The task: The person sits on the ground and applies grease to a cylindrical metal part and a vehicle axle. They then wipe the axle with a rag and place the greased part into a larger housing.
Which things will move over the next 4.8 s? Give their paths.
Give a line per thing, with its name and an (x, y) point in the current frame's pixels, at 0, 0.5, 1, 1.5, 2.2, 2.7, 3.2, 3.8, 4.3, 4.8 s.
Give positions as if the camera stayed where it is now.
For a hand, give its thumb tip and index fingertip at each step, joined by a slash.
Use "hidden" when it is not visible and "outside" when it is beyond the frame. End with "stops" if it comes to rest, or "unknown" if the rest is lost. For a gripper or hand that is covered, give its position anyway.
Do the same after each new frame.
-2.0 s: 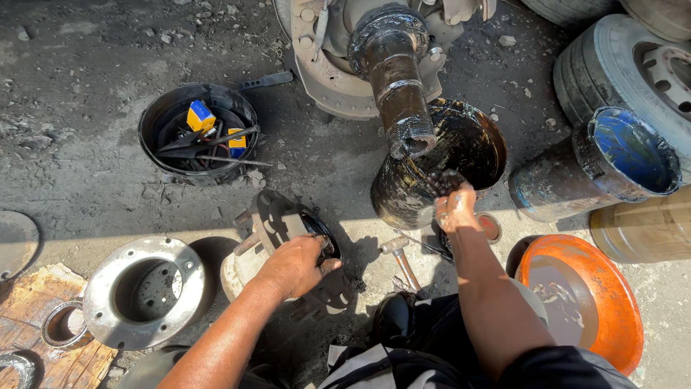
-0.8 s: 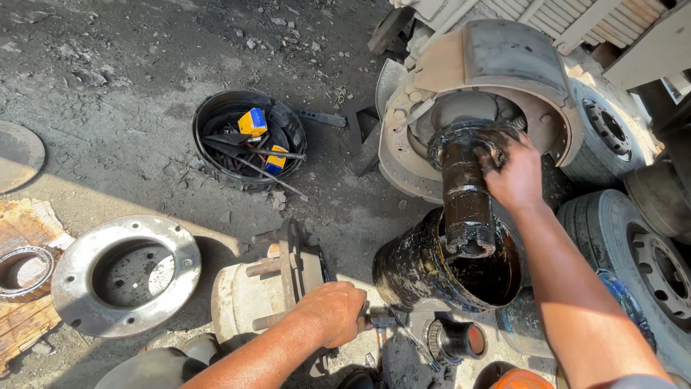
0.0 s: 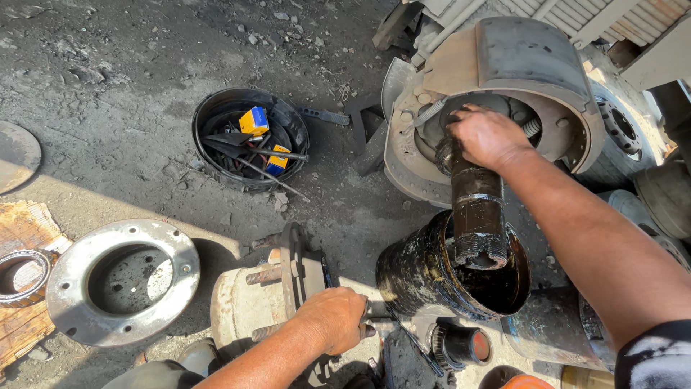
left hand: (359, 333)/(350, 323) (373, 334)/(351, 321) (365, 336)/(347, 310) (345, 339)/(324, 319) (337, 336)/(318, 322) (340, 337)/(323, 319) (348, 339)/(327, 317) (361, 325)/(335, 303) (358, 327)/(334, 305) (362, 337)/(340, 315)
right hand: (469, 149)/(455, 134) (508, 144)/(510, 132) (516, 164)/(522, 160) (489, 174)/(495, 173) (453, 184)/(448, 176) (440, 171)/(438, 165) (416, 164)/(408, 161) (482, 264)/(474, 257) (453, 287)/(472, 271) (510, 256)/(515, 251)

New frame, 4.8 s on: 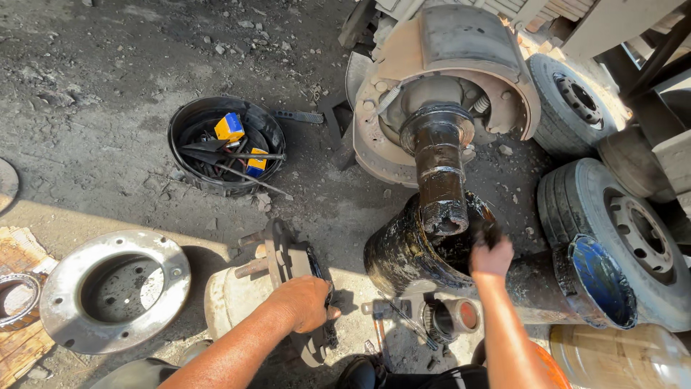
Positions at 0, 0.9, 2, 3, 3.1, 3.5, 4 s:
left hand: (341, 313)/(321, 298) (320, 318)/(319, 307) (323, 318)/(315, 310) (351, 310)/(327, 298) (350, 309)/(328, 295) (341, 306)/(317, 295) (335, 303)/(307, 289)
right hand: (476, 227)/(481, 222) (460, 117)/(458, 106) (414, 109)/(417, 113) (375, 173)/(372, 168) (366, 199)/(364, 195) (416, 271)/(409, 273) (424, 263)/(445, 248)

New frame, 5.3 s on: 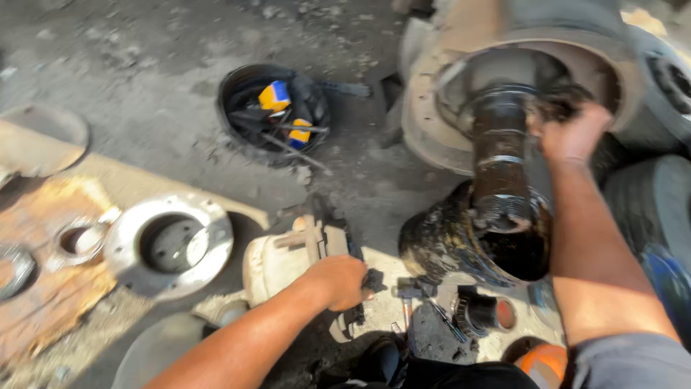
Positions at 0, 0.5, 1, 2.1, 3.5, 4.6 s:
grey grease-stained rag: hidden hidden hidden hidden (392, 348) outside
left hand: (377, 299)/(354, 292) (415, 298)/(403, 283) (366, 301)/(352, 278) (381, 279)/(362, 258) (285, 168)/(286, 165) (272, 181)/(270, 176)

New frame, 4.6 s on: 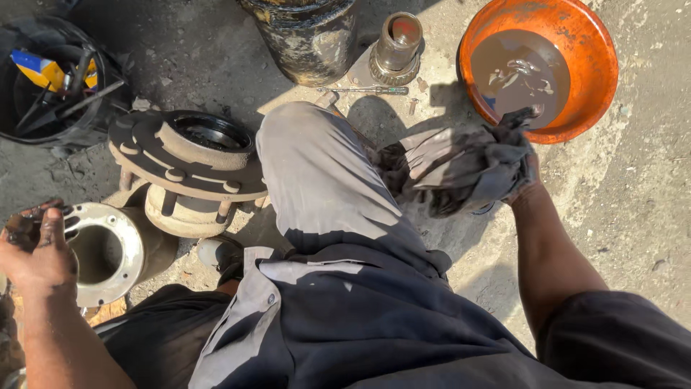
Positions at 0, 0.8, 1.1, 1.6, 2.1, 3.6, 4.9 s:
grey grease-stained rag: (462, 164) (453, 115) outside outside outside (195, 134) (184, 83)
left hand: (53, 218)/(47, 217) (10, 208)/(16, 198) (28, 185)/(33, 174) (87, 172)/(86, 173) (104, 172)/(104, 171) (107, 142)/(96, 140) (160, 164)/(159, 157)
right hand: (473, 156)/(471, 158) (503, 59)/(496, 33) unknown

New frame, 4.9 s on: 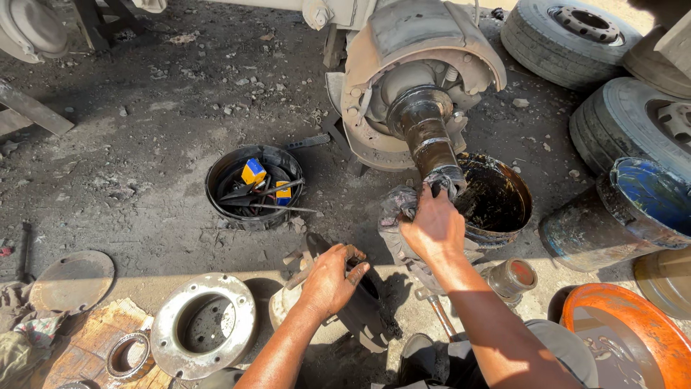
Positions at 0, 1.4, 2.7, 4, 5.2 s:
grey grease-stained rag: (405, 227) (420, 117) (377, 123) (470, 79) (448, 99)
left hand: (366, 265)/(358, 258) (358, 289)/(343, 277) (364, 306)/(347, 298) (366, 315)/(346, 305) (498, 166)/(482, 144)
right hand: (402, 220)/(427, 182) (437, 120)/(454, 116) (392, 135)/(376, 112) (469, 116)/(469, 73) (453, 116)/(458, 102)

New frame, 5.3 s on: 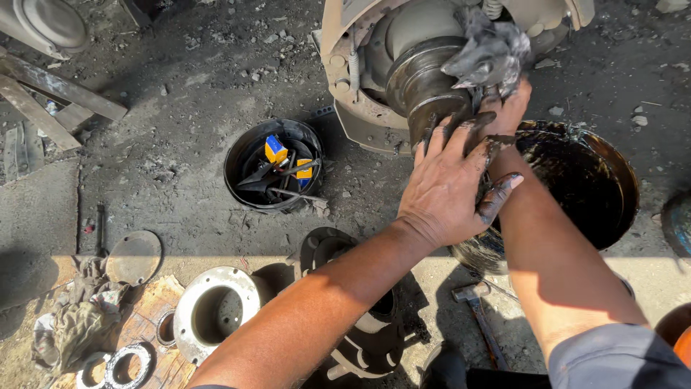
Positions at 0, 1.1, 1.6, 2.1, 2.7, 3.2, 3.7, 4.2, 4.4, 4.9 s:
grey grease-stained rag: (489, 54) (408, 247) (369, 253) (348, 143) (384, 59) (371, 97) (419, 179) (418, 271) (429, 293) (521, 112)
left hand: (510, 185)/(487, 142) (390, 243)/(374, 216) (366, 254)/(360, 241) (362, 182)/(339, 137) (411, 77)/(417, 57) (375, 114)/(356, 93) (431, 180)/(424, 175) (395, 254)/(398, 259) (414, 276)/(403, 257) (459, 176)/(425, 148)
right hand: (494, 84)/(496, 71) (428, 232)/(413, 231) (388, 272)/(365, 264) (452, 217)/(428, 192) (402, 173)/(392, 155) (390, 178)/(379, 157) (402, 180)/(382, 157) (416, 275)/(418, 260) (445, 274)/(437, 268) (515, 169)/(512, 128)

